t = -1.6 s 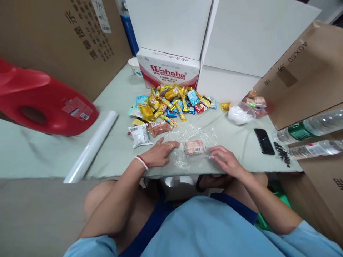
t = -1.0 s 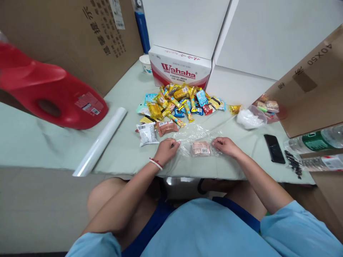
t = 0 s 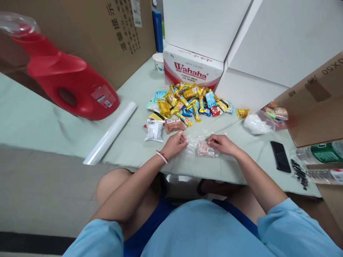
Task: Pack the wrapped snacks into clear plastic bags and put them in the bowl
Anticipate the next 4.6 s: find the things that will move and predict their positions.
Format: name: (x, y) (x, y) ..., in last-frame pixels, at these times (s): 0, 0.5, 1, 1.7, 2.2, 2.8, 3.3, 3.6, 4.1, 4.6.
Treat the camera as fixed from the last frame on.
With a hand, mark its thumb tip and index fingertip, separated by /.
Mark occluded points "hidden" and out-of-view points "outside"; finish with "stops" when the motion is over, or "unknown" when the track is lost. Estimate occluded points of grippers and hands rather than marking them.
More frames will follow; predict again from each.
clear plastic wrap: (199, 144) (208, 145) (211, 146) (203, 146) (201, 148) (200, 148) (202, 149) (200, 149) (213, 150) (220, 153)
left hand: (188, 142)/(184, 140) (198, 149)/(207, 146) (202, 151)/(206, 148) (202, 153)/(205, 150) (187, 127)/(193, 124) (190, 146)/(191, 137) (190, 151)/(185, 156) (186, 153)/(186, 148) (207, 153)/(209, 153) (208, 157)/(208, 150)
right hand: (208, 143)/(209, 145) (206, 143)/(208, 145) (205, 129)/(203, 122) (211, 151)/(203, 148) (210, 156)/(199, 154) (211, 154)/(201, 154) (209, 156)/(200, 155) (209, 157)/(202, 154) (213, 161)/(207, 163) (230, 148)/(231, 142)

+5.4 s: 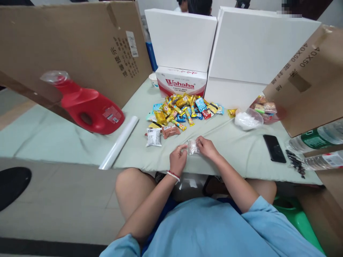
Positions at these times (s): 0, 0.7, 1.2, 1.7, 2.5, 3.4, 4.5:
pink wrapped snack: (192, 147) (213, 149) (245, 129) (271, 113) (276, 114) stops
clear plastic wrap: (192, 147) (213, 149) (245, 129) (271, 113) (276, 114) stops
clear plastic wrap: hidden hidden hidden hidden (249, 113) (189, 142) (193, 145)
left hand: (187, 150)/(189, 146) (214, 165)/(217, 155) (183, 157)/(184, 154) (184, 157)/(186, 154) (182, 156)/(185, 156) (191, 143)/(190, 142) (192, 143)/(191, 146)
right hand: (198, 143)/(195, 143) (215, 147)/(211, 149) unknown

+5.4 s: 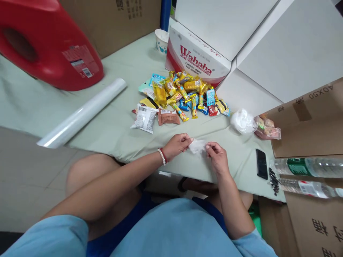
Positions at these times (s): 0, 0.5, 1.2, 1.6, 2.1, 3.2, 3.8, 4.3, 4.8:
clear plastic wrap: (197, 146) (201, 146) (199, 145) (199, 143) (202, 140) (199, 150) (196, 152) (194, 145) (201, 150)
left hand: (196, 138)/(188, 144) (191, 147)/(189, 140) (190, 141)/(191, 139) (199, 149)/(196, 147) (178, 120)/(175, 123) (195, 132)/(189, 131) (182, 122)/(179, 130) (176, 123)/(173, 120) (191, 143)/(191, 145)
right hand: (204, 147)/(204, 146) (214, 147)/(215, 147) (210, 145)/(213, 143) (204, 146)/(207, 141) (222, 159)/(225, 154) (195, 162)/(194, 149) (221, 156)/(217, 157) (214, 142)/(220, 134) (215, 154)/(221, 148)

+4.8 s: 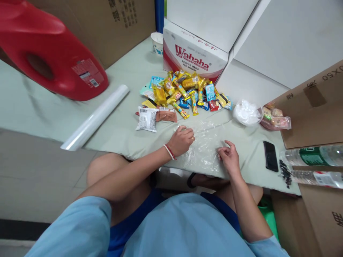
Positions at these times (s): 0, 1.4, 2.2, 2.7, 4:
clear plastic wrap: (205, 146) (200, 145) (202, 149) (198, 150) (198, 150)
light blue snack packet: (210, 92) (210, 92) (210, 92) (211, 88) (200, 144)
light blue snack packet: (156, 82) (156, 82) (156, 82) (156, 82) (163, 62)
right hand: (219, 149)/(225, 142) (206, 150)/(204, 139) (204, 137)/(199, 136) (213, 93)/(214, 91) (165, 64)/(168, 67)

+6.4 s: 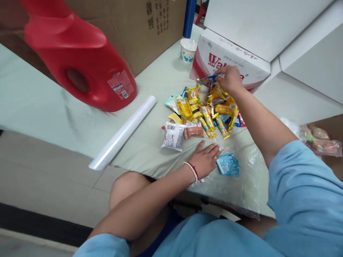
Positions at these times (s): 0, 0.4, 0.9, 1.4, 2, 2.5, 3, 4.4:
clear plastic wrap: (232, 175) (232, 175) (232, 175) (232, 175) (232, 175) (232, 175) (233, 167) (233, 163)
light blue snack packet: (229, 167) (229, 167) (229, 167) (229, 167) (227, 167) (235, 171) (233, 170) (228, 163)
light blue snack packet: (227, 164) (227, 164) (227, 164) (227, 164) (229, 166) (237, 171) (234, 170) (229, 164)
light blue snack packet: (209, 79) (214, 140) (215, 140) (238, 162) (229, 166) (238, 170) (235, 169) (230, 163)
left hand: (216, 163)/(222, 152) (217, 163)/(222, 153) (217, 166)/(220, 151) (217, 168)/(221, 150) (216, 167)/(220, 149) (212, 161)/(218, 148) (202, 158)/(216, 148) (224, 170)/(230, 171)
right hand: (216, 76)/(213, 76) (243, 134)/(237, 135) (220, 142)/(216, 134) (238, 155)/(233, 155) (226, 178)/(224, 157) (236, 198)/(242, 173) (246, 173)/(240, 172) (232, 159)/(232, 159)

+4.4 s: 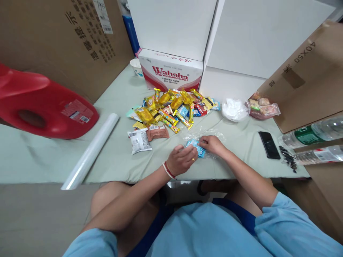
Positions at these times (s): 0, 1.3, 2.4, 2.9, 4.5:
clear plastic wrap: (200, 147) (192, 149) (202, 150) (190, 148) (256, 128)
light blue snack packet: (196, 148) (194, 150) (196, 147) (189, 148) (256, 128)
light blue snack packet: (196, 148) (194, 150) (196, 146) (190, 148) (256, 128)
light blue snack packet: (196, 148) (194, 149) (196, 145) (189, 147) (256, 127)
left hand: (190, 154)/(197, 154) (173, 137)/(177, 134) (200, 157)/(202, 156) (180, 144)/(182, 145) (189, 150)/(192, 150)
right hand: (198, 144)/(200, 145) (200, 157)/(191, 155) (215, 153)/(214, 152) (194, 143)/(192, 144) (256, 128)/(263, 128)

